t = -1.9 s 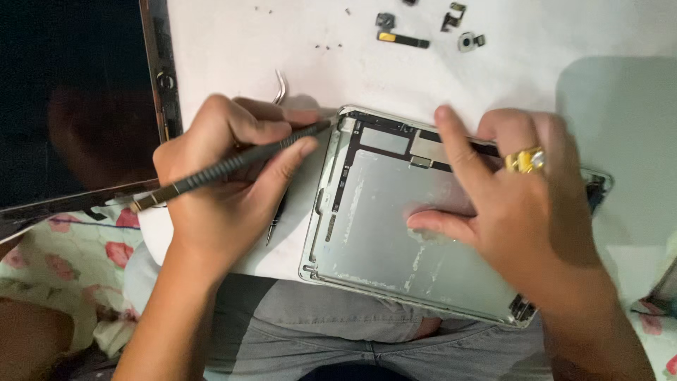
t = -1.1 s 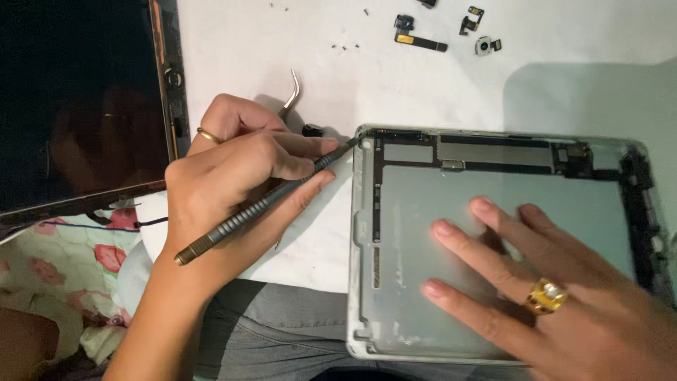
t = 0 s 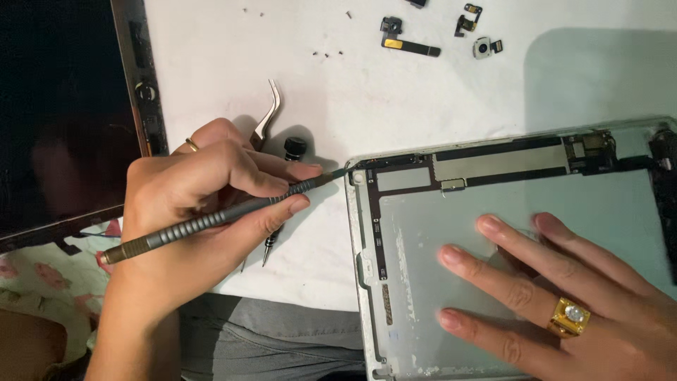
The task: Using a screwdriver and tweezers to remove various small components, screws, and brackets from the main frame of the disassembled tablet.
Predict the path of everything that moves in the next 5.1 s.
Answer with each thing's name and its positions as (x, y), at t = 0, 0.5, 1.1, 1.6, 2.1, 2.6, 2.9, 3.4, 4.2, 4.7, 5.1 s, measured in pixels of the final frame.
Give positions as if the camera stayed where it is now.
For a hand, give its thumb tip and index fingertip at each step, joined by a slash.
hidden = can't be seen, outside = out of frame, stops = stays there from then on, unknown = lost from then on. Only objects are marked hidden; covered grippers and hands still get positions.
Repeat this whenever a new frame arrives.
silver tablet back housing: (524, 254) (524, 254) (524, 254) (524, 254) (524, 254) (524, 254) (524, 254) (524, 254) (524, 254) (524, 254) (483, 252)
grey ribbed pry knife: (227, 216) (236, 230) (239, 234) (244, 237) (240, 237) (125, 92) (168, 47) (299, 233) (313, 224) (261, 134) (331, 179)
left hand: (311, 204)/(273, 208) (316, 213)/(268, 227) (317, 213)/(270, 226) (321, 214)/(280, 227) (316, 210)/(270, 224) (298, 99)/(226, 67) (219, 108)/(234, 74) (379, 206)/(369, 207) (385, 192)/(372, 194) (284, 159)/(259, 189) (349, 213)/(315, 207)
right hand: outside/(430, 307) outside/(425, 302) outside/(424, 298) outside/(423, 294) outside/(417, 291) (423, 308)/(399, 262) (530, 203)/(544, 143) (537, 177)/(572, 116) (527, 199)/(582, 138) (642, 173)/(613, 157) (628, 173)/(615, 174)

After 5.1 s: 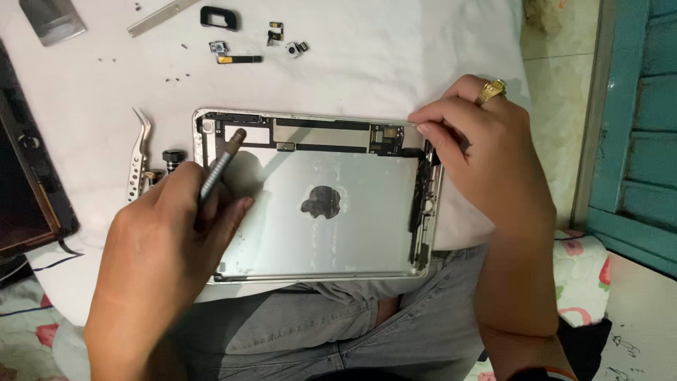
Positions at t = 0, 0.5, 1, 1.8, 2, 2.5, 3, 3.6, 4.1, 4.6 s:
silver tablet back housing: (318, 196) (323, 207) (386, 192) (367, 172) (352, 145) stops
grey ribbed pry knife: (212, 180) (197, 171) (112, 149) (117, 167) (118, 157) (123, 163) (118, 175) stops
long black logic board with silver shield: (309, 134) (316, 145) (434, 133) (417, 223) (380, 208) stops
left hand: (239, 206)/(204, 207) (230, 189)/(193, 200) (131, 166)/(130, 193) (79, 210)/(86, 199) (80, 215)/(92, 204) (106, 194)/(99, 186) (262, 210)/(267, 216) (267, 238)/(265, 224) (359, 229)/(349, 189) (350, 224)/(338, 194)
right hand: (424, 117)/(416, 120) (431, 139)/(406, 134) (505, 182)/(487, 162) (379, 285)/(387, 236) (369, 324)/(346, 288) (349, 138)/(334, 139) (446, 111)/(442, 85) (438, 138)/(441, 107) (400, 232)/(404, 188) (399, 231)/(401, 194)

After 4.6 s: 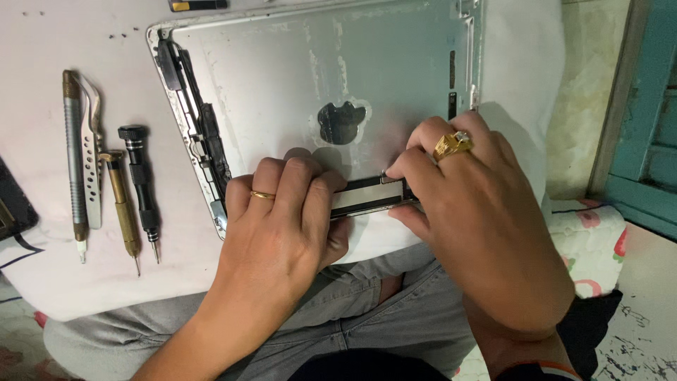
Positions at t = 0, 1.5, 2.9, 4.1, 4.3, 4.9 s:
left hand: (345, 213)/(330, 179) (338, 218)/(327, 193) (344, 207)/(328, 166) (339, 215)/(321, 177) stops
right hand: (400, 218)/(403, 177) (458, 113)/(465, 91) (450, 107)/(442, 94) (503, 81)/(467, 100) stops

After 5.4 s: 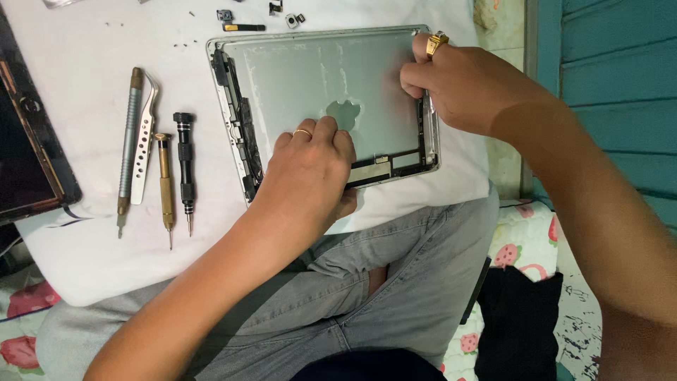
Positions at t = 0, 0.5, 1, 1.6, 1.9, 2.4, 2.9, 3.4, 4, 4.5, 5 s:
long black logic board with silver shield: (374, 169) (374, 169) (374, 169) (374, 170) (374, 170) (365, 170) (370, 172) (366, 177) (351, 182) (354, 182) (348, 184)
left hand: (350, 197)/(335, 159) (351, 195)/(335, 158) (349, 195)/(335, 155) (350, 192)/(338, 162) (349, 175)/(340, 161) (340, 172)/(327, 161) (351, 174)/(338, 176) (346, 175)/(348, 166) (328, 173)/(338, 154) (316, 199)/(311, 183) (317, 212)/(310, 182)
right hand: (460, 87)/(432, 97) (443, 80)/(429, 93) (418, 110)/(427, 101) (421, 104)/(426, 109) (419, 101)/(423, 107) (406, 96)/(411, 97) (408, 97)/(411, 94) (407, 136)/(399, 102) (350, 194)/(344, 161) (352, 198)/(347, 168) (358, 193)/(357, 172)

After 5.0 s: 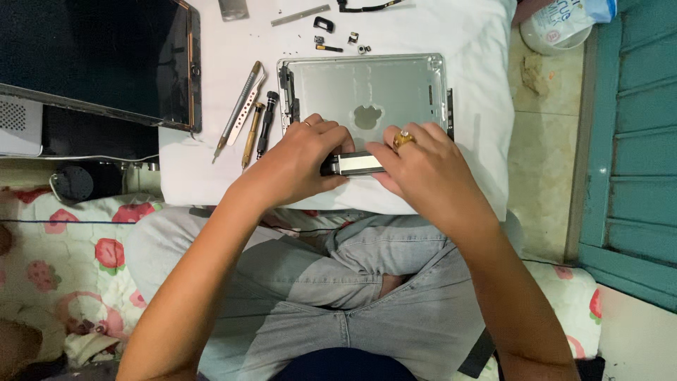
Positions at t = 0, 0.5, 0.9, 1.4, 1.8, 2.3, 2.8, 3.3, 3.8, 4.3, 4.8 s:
long black logic board with silver shield: (370, 162) (373, 150) (382, 154) (384, 155) (347, 154) (223, 168) (227, 178) (232, 186) (382, 150) (386, 154) (388, 163)
left hand: (343, 183)/(343, 155) (333, 175)/(337, 151) (269, 130)/(277, 118) (277, 150)/(275, 141) (323, 198)/(305, 128) (251, 159)/(248, 152) (245, 169)/(247, 163) (252, 173)/(253, 165) (322, 160)/(318, 113) (270, 164)/(265, 160) (263, 167)/(267, 165)
right hand: (377, 174)/(378, 154) (352, 180)/(384, 155) (358, 173)/(364, 141) (367, 168)/(368, 144) (327, 179)/(338, 135) (333, 149)/(324, 138) (307, 155)/(299, 143) (297, 159)/(294, 156) (325, 172)/(320, 141) (397, 150)/(397, 134) (420, 147)/(429, 114)

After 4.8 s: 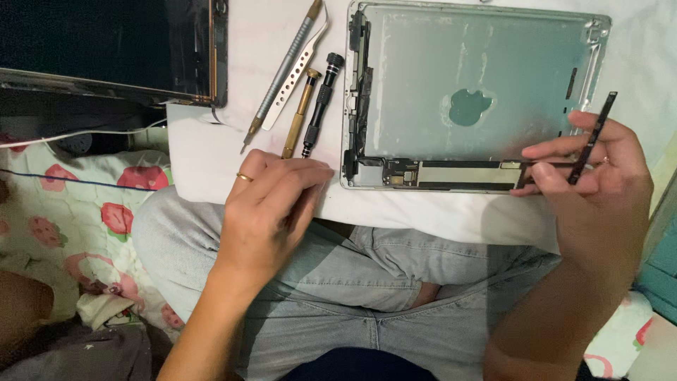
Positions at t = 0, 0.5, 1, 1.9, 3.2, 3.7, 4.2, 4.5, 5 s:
long black logic board with silver shield: (481, 175) (475, 175) (475, 175) (474, 183) (476, 183) (475, 182) (478, 184) (480, 192) (490, 221)
gold precision screwdriver: (297, 120) (297, 120) (306, 91) (291, 109) (331, 168) (297, 180) (249, 164) (294, 214) (302, 224)
left hand: (321, 180)/(326, 177) (329, 188)/(329, 178) (319, 125)/(300, 120) (325, 133)/(226, 55) (345, 197)/(359, 186) (318, 191)/(314, 172) (256, 147)/(188, 169) (307, 211)/(299, 180) (268, 217)/(315, 185)
right hand: (539, 163)/(570, 118) (530, 171)/(585, 105) (525, 165)/(545, 126) (532, 167)/(542, 140) (530, 167)/(546, 139) (530, 167)/(542, 140) (533, 168)/(547, 138) (536, 174)/(547, 141) (550, 202)/(562, 168)

